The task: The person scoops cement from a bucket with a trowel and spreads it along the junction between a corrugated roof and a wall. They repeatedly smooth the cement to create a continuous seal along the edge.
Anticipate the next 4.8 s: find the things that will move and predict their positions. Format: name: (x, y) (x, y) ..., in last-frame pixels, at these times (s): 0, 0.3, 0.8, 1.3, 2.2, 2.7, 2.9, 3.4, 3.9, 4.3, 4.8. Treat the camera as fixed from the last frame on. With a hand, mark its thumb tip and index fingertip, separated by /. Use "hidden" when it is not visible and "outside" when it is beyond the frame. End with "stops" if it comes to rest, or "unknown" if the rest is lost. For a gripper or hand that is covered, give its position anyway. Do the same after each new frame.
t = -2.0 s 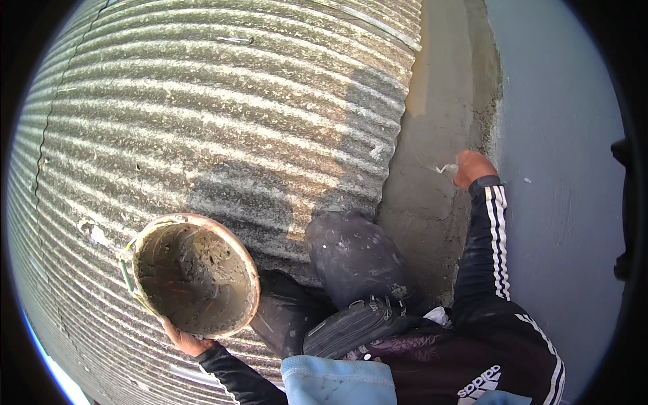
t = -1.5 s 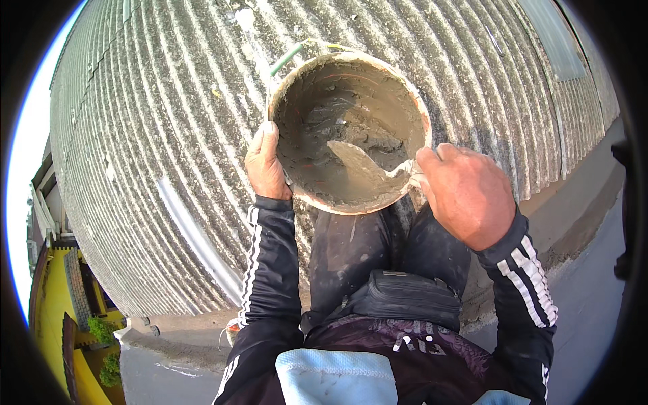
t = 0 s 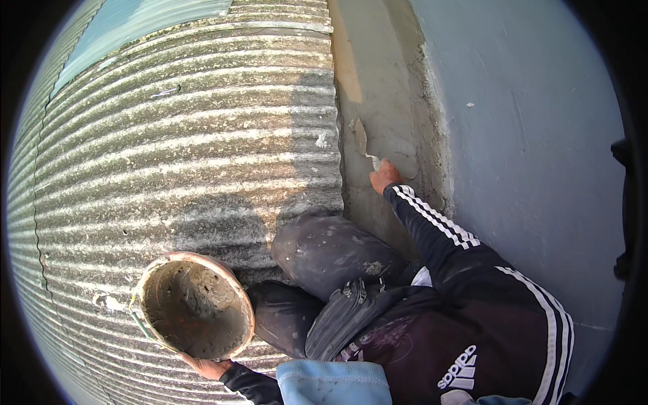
cement trowel: (366, 148) (344, 153) (350, 149) (342, 134) (352, 119) (351, 170) (356, 184) (350, 169) (212, 200) (213, 319) (217, 327)
right hand: (374, 172)/(382, 166) (356, 180)/(360, 173) (357, 174)/(362, 172) (358, 154)/(360, 150) (368, 142)/(369, 137) (364, 187)/(368, 183) (371, 203)/(375, 195) (365, 184)/(368, 183) (251, 186)/(229, 173) (211, 300)/(212, 293) (231, 315)/(233, 301)

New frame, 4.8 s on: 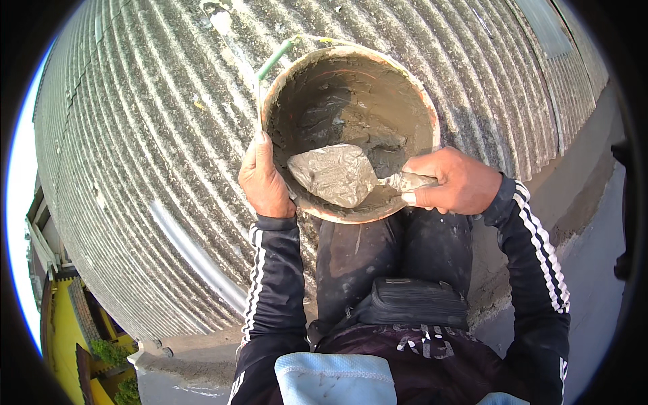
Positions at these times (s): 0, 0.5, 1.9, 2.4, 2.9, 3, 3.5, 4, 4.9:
orange cement bucket with green handle grip: (350, 134) (321, 125) (307, 123) (304, 124) (308, 125) (307, 125) (311, 127) (320, 128) (347, 134)
cement trowel: (354, 177) (521, 219) (472, 220) (464, 226) (460, 224) (453, 229) (490, 225) (456, 251) (378, 167)
left hand: (259, 138)/(268, 126) (243, 130)/(248, 127) (237, 133)/(241, 126) (236, 133)/(238, 125) (238, 131)/(242, 124) (237, 132)/(240, 125) (236, 135)/(242, 127) (240, 134)/(244, 128) (261, 134)/(266, 121)
right hand: (412, 198)/(412, 188) (502, 237)/(508, 237) (461, 237)/(462, 238) (456, 241)/(459, 242) (450, 238)/(454, 239) (442, 242)/(447, 242) (478, 242)/(482, 244) (452, 272)/(457, 269) (432, 154)/(424, 142)

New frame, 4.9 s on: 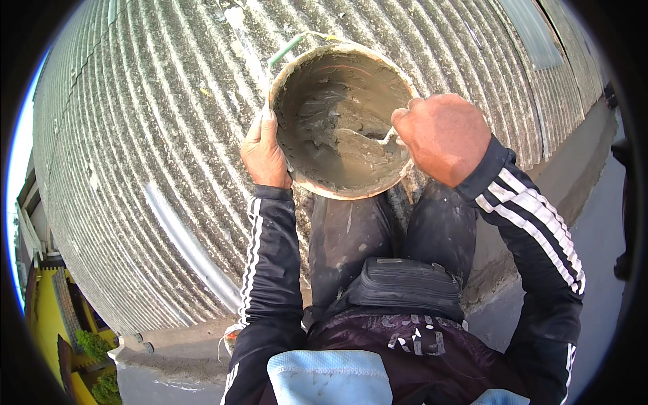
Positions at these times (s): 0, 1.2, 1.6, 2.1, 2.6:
orange cement bucket with green handle grip: (344, 122) (311, 122) (279, 126) (270, 126) (268, 127)
cement trowel: (372, 146) (516, 178) (524, 237) stops
left hand: (267, 115)/(272, 105) (248, 115)/(249, 116) (223, 124)/(223, 121) (216, 124)/(219, 122) (212, 132)/(210, 120)
right hand: (419, 136)/(413, 126) (495, 199)/(501, 199) (509, 229)/(508, 232) (522, 229)/(519, 231) (517, 227)/(514, 230)

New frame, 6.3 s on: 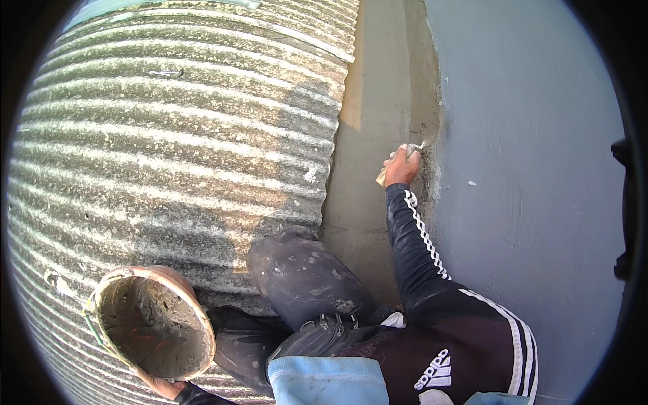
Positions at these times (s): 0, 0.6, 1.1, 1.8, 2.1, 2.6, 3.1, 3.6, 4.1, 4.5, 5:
orange cement bucket with green handle grip: (155, 324) (160, 311) (158, 313) (157, 313) (152, 315) stops
cement trowel: (420, 145) (159, 323) (181, 340) (267, 151) (393, 162) (410, 152) (404, 167) (416, 149) (417, 147) (411, 141) (412, 161)
right hand: (403, 145)/(402, 149) (174, 300)/(160, 293) (190, 324)/(184, 318) (286, 190)/(296, 173) (374, 181)/(385, 181) (393, 156)/(392, 162) (384, 176)/(389, 179) (400, 152)/(398, 157) (401, 152)/(402, 156) (391, 149)/(390, 153) (399, 164)/(398, 168)

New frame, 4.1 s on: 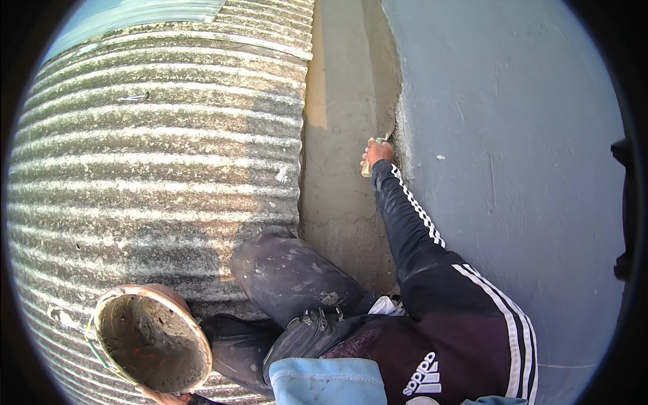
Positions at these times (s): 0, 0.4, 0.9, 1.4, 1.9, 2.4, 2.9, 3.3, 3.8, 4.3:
orange cement bucket with green handle grip: (152, 339) (154, 340) (154, 337) (160, 325) (153, 333) (153, 335) (159, 326) (153, 335) stops
cement trowel: (387, 133) (380, 128) (383, 147) (194, 155) (161, 342) (170, 352) (176, 192) (368, 146) (384, 163) (382, 145)
left hand: (145, 385)/(134, 378) (146, 386)/(135, 379) (146, 386)/(136, 379) (147, 382)/(145, 371) (165, 387)/(158, 371) (166, 399)/(155, 373) (168, 400)/(164, 384) (161, 400)/(161, 385) stops
right hand: (371, 140)/(372, 143) (361, 138)/(361, 142) (370, 151)/(370, 155) (227, 183)/(217, 163) (159, 325)/(154, 319) (176, 336)/(174, 330) (210, 225)/(210, 204) (347, 163)/(355, 168) (365, 170)/(366, 177) (371, 149)/(368, 158)

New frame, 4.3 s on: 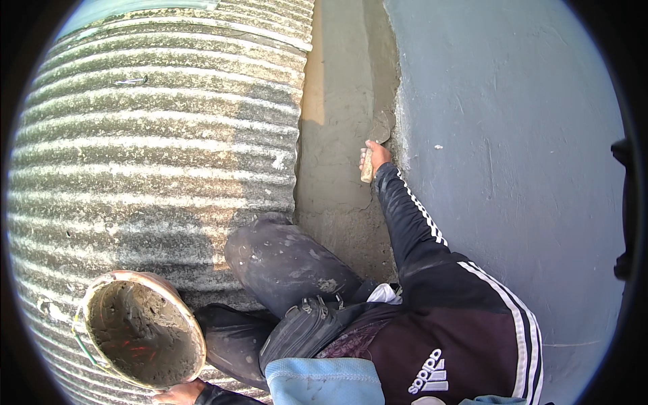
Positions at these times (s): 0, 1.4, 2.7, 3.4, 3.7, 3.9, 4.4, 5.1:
orange cement bucket with green handle grip: (143, 330) (143, 329) (145, 329) (147, 317) (142, 336) (142, 333) (142, 337) (142, 345)
cement trowel: (378, 137) (379, 144) (388, 128) (137, 201) (116, 318) (99, 310) (107, 350) (109, 326)
left hand: (154, 394)/(151, 385) (151, 385)/(149, 377) (150, 374)/(149, 364) (163, 380)/(153, 367) (149, 392)/(132, 368) (145, 383)/(132, 365) (145, 386)/(130, 366) (144, 395)/(127, 366)
right hand: (367, 140)/(363, 150) (359, 156)/(360, 160) (370, 130)/(366, 141) (187, 207)/(173, 185) (116, 287)/(105, 284) (81, 278)/(78, 274) (91, 332)/(88, 330) (94, 308)/(92, 304)

